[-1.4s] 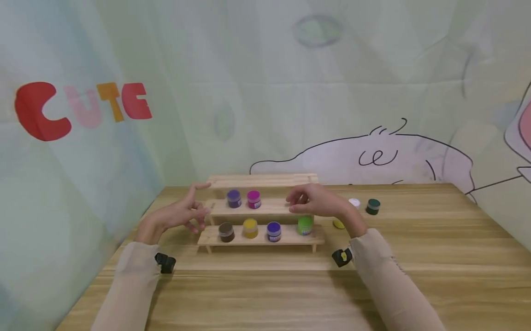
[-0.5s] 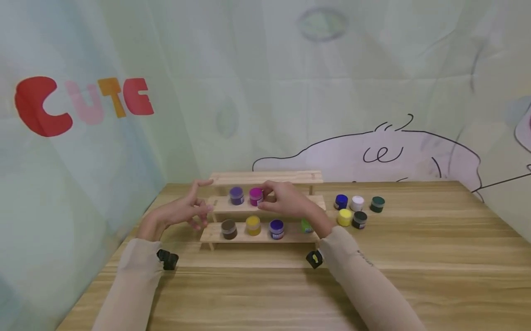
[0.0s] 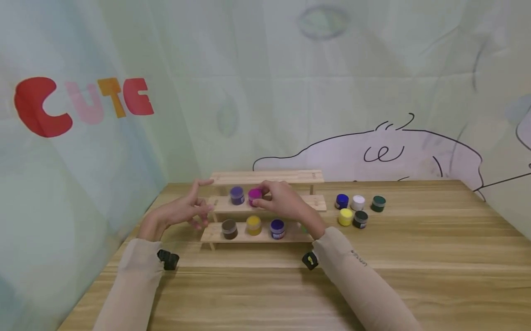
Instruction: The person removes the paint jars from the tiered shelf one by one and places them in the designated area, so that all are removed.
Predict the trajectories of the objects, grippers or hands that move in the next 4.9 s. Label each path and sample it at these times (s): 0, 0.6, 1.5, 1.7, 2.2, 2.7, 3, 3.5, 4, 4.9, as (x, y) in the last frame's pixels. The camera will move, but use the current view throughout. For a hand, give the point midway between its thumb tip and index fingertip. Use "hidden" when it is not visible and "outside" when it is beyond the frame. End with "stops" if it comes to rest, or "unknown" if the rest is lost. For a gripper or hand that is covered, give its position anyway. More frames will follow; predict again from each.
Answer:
magenta paint jar: (256, 197) (263, 198) (284, 199) (291, 198) (302, 199) (317, 199) (326, 198) (345, 203) (370, 211) (380, 218)
right hand: (244, 197) (253, 198) (274, 198) (279, 198) (291, 198) (305, 198) (312, 198) (334, 205) (356, 211) (367, 219)

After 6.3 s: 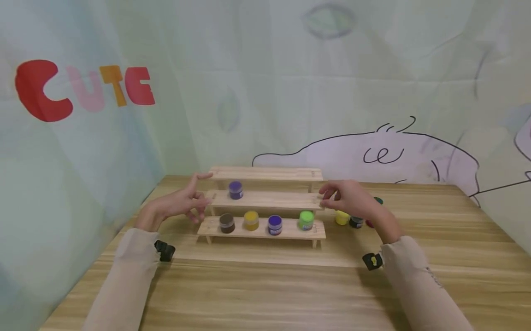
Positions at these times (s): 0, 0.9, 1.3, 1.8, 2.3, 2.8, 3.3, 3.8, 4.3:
dark purple paint jar: (236, 189) (236, 189) (236, 189) (236, 189) (236, 189) (238, 191) (247, 192) (268, 192) (288, 193)
right hand: (310, 199) (265, 200) (246, 196) (230, 193) (219, 189) (224, 191) (233, 190) (254, 189) (273, 191)

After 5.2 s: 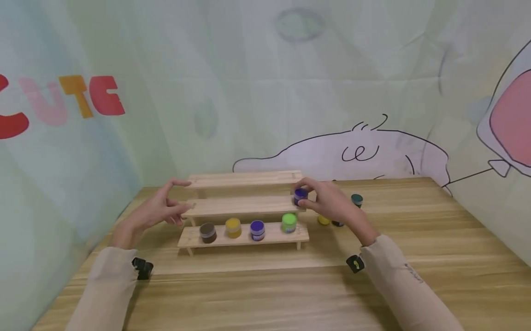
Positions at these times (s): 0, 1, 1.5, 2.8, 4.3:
dark purple paint jar: (301, 197) (359, 206) (374, 210) (377, 217) (377, 217)
right hand: (286, 195) (345, 204) (360, 208) (358, 207) (279, 205)

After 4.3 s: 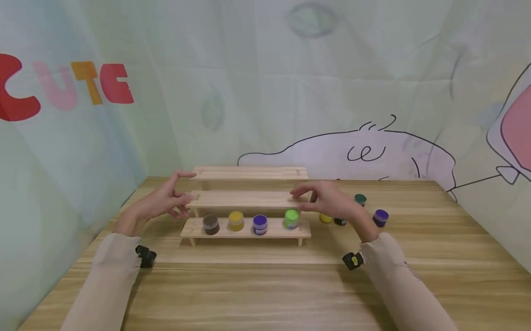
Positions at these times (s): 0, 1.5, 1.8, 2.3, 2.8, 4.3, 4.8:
light green paint jar: (291, 219) (291, 219) (291, 219) (300, 220) (317, 219) (325, 231) (325, 236)
right hand: (283, 201) (255, 206) (263, 211) (284, 220) (303, 221) (308, 228) (291, 221)

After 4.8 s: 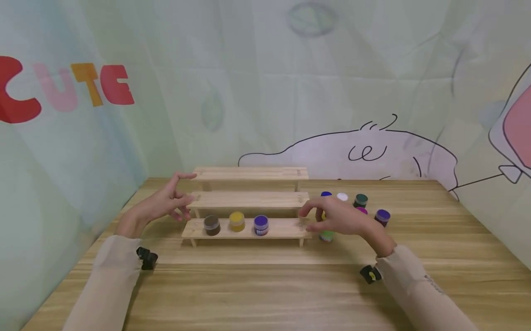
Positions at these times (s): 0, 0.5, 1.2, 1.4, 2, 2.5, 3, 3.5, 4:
blue-violet paint jar: (261, 224) (261, 224) (258, 225) (257, 225) (262, 226) (281, 226) (303, 224) (320, 225) (329, 224)
right hand: (292, 221) (267, 215) (242, 223) (242, 225) (248, 227) (266, 226) (287, 225) (303, 225) (315, 224)

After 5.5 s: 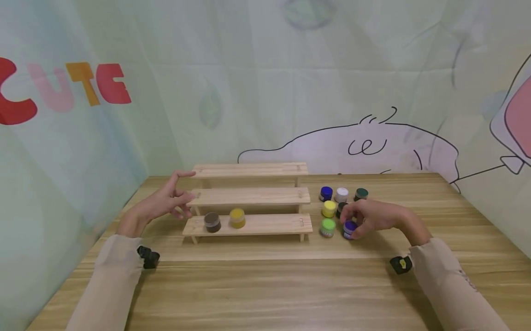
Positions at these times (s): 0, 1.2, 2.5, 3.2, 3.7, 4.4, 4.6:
right hand: (335, 230) (318, 225) (280, 226) (251, 226) (235, 222) (223, 220) (223, 220)

